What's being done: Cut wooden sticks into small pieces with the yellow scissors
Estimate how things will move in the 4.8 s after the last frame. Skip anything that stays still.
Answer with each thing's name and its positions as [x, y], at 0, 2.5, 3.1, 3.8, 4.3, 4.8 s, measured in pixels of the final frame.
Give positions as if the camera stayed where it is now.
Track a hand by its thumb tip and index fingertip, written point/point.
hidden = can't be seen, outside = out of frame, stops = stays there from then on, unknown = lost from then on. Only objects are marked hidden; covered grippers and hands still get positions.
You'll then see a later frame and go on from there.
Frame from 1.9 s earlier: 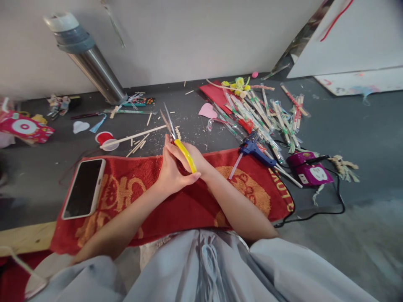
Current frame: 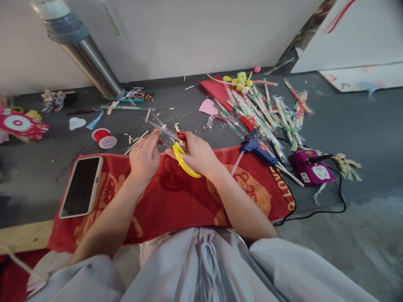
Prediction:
long wooden stick: [150, 140] hidden [144, 147] [143, 146] [141, 145] [132, 146]
left hand: [154, 144]/[162, 134] [191, 171]/[171, 134] [158, 140]/[159, 141] [155, 139]/[155, 144] [152, 139]/[156, 138] [145, 139]/[149, 134]

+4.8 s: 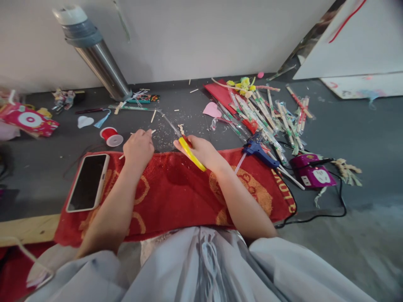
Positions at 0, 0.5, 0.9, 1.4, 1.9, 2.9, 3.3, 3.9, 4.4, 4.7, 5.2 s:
long wooden stick: [137, 144] [144, 142] [149, 142] [151, 144] [151, 144] [144, 132] [141, 132] [156, 131] [155, 138] stops
left hand: [150, 139]/[154, 134] [151, 135]/[155, 137] [160, 137]/[163, 142] [163, 137]/[165, 146] [163, 138]/[165, 145] [196, 175]/[179, 136] [194, 173]/[178, 137] [177, 154]/[174, 137] [162, 139]/[164, 130] [160, 139]/[165, 131] [158, 141]/[165, 133]
right hand: [172, 142]/[186, 151] [168, 151]/[184, 147] [169, 152]/[183, 142] [168, 153]/[181, 142] [170, 152]/[182, 149] [167, 142]/[173, 150] [166, 141]/[171, 150] [175, 140]/[185, 144] [170, 148]/[182, 141] [170, 149]/[182, 139] [174, 148]/[185, 145]

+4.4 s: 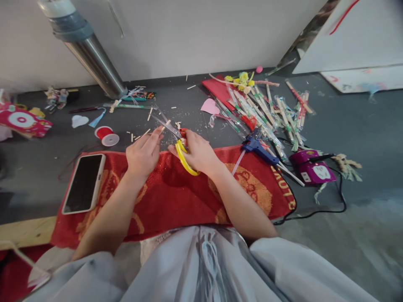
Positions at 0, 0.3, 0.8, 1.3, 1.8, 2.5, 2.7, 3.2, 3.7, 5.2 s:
left hand: [159, 138]/[160, 129] [157, 138]/[161, 129] [154, 140]/[162, 132] [151, 141]/[161, 132] [154, 143]/[163, 133] [153, 143]/[163, 140] [156, 143]/[163, 147] [155, 143]/[164, 139] [159, 140]/[166, 146] [159, 140]/[163, 145]

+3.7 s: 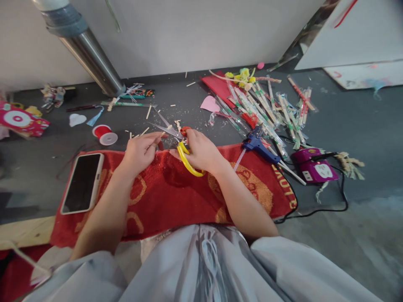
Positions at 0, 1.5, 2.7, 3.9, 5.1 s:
left hand: [158, 139]/[164, 145] [157, 139]/[162, 144] [157, 141]/[159, 148] [157, 137]/[160, 139] [159, 138]/[160, 137]
right hand: [168, 151]/[181, 137] [169, 148]/[180, 140] [170, 151]/[179, 139] [162, 156]/[175, 142] [170, 151]/[178, 145]

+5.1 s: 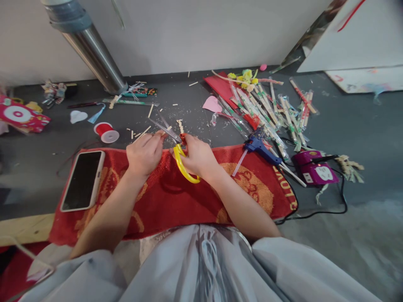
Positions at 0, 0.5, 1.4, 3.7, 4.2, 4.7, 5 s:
yellow-handled scissors: [176, 143] [177, 142] [178, 143] [177, 129] stops
long wooden stick: [150, 141] [149, 139] [151, 140] hidden [138, 117] [144, 110] [148, 123]
left hand: [162, 137]/[163, 135] [160, 137]/[163, 141] [164, 137]/[165, 144] [195, 166]/[175, 125] [193, 168]/[171, 117] [179, 157]/[159, 122] [156, 136]/[152, 118]

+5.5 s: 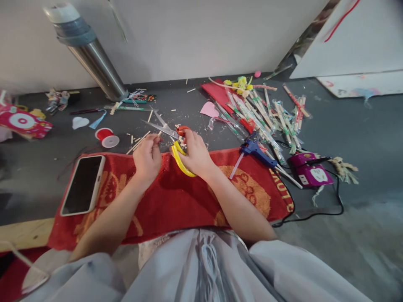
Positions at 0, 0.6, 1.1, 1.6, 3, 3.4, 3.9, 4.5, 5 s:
left hand: [156, 140]/[161, 142] [157, 136]/[162, 135] [161, 138]/[166, 136] [152, 137]/[156, 136] [152, 133]/[153, 133] [158, 136]/[160, 137] [159, 138]/[160, 139] [158, 138]/[157, 143] [157, 138]/[156, 142]
right hand: [170, 148]/[177, 134] [166, 150]/[175, 137] [170, 150]/[178, 135] [173, 144]/[184, 135] [171, 149]/[182, 137] [169, 148]/[180, 136] [168, 148]/[179, 139] [167, 152]/[175, 146] [166, 152]/[175, 145]

